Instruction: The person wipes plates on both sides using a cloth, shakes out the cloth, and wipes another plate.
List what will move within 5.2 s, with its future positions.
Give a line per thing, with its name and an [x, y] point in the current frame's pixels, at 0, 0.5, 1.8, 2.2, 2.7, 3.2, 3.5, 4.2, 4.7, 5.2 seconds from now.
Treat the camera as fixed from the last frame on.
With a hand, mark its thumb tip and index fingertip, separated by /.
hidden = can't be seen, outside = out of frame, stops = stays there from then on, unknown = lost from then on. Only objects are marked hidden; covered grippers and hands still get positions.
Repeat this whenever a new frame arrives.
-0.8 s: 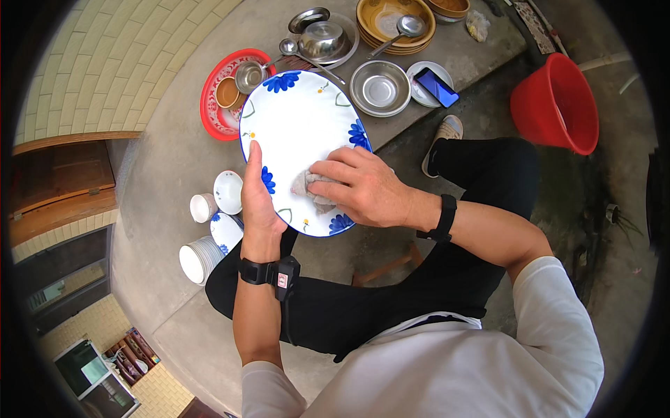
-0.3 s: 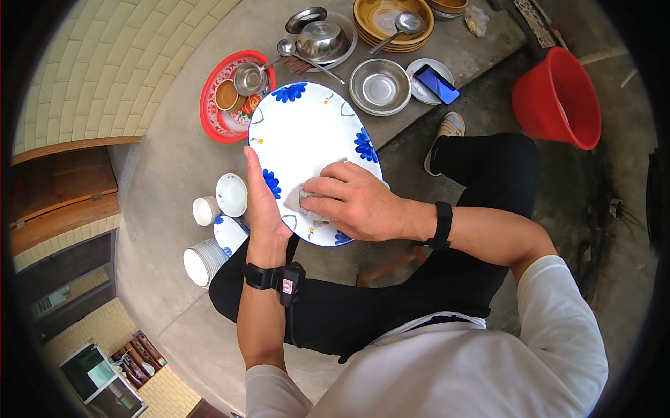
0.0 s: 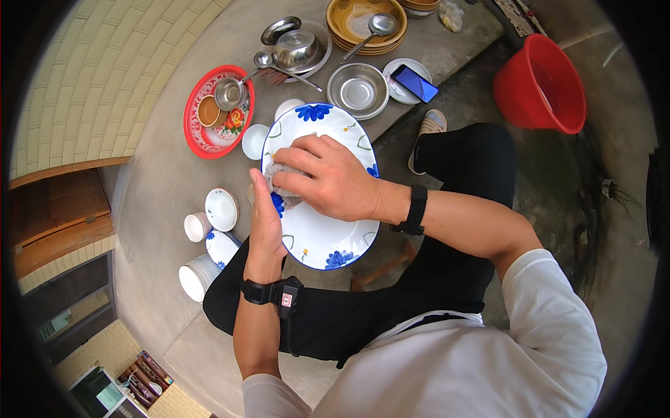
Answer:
white oval plate with blue flowers: [319, 187] [280, 171] [277, 173] [304, 177] [309, 180] [311, 178] [264, 152] [265, 147] [277, 158] [262, 132]
gray dishcloth: [282, 176] [307, 162] [299, 140] [306, 222] [340, 79] [339, 107] [331, 151] [365, 108] [352, 107] [315, 168]
left hand: [249, 166]/[288, 152] [235, 170]/[252, 149] [224, 164]/[255, 147] [237, 160]/[280, 142] [276, 172]/[287, 160] [288, 193]/[295, 176] [239, 186]/[239, 163] [185, 189]/[191, 158] [215, 177]/[227, 162] [231, 182]/[232, 165]
right hand: [300, 189]/[282, 178] [320, 171]/[310, 163] [325, 158]/[303, 149] [323, 228]/[297, 222] [353, 92]/[337, 58] [337, 104]/[336, 90] [325, 142]/[318, 137] [359, 106]/[350, 84] [349, 93]/[344, 83] [309, 158]/[304, 152]

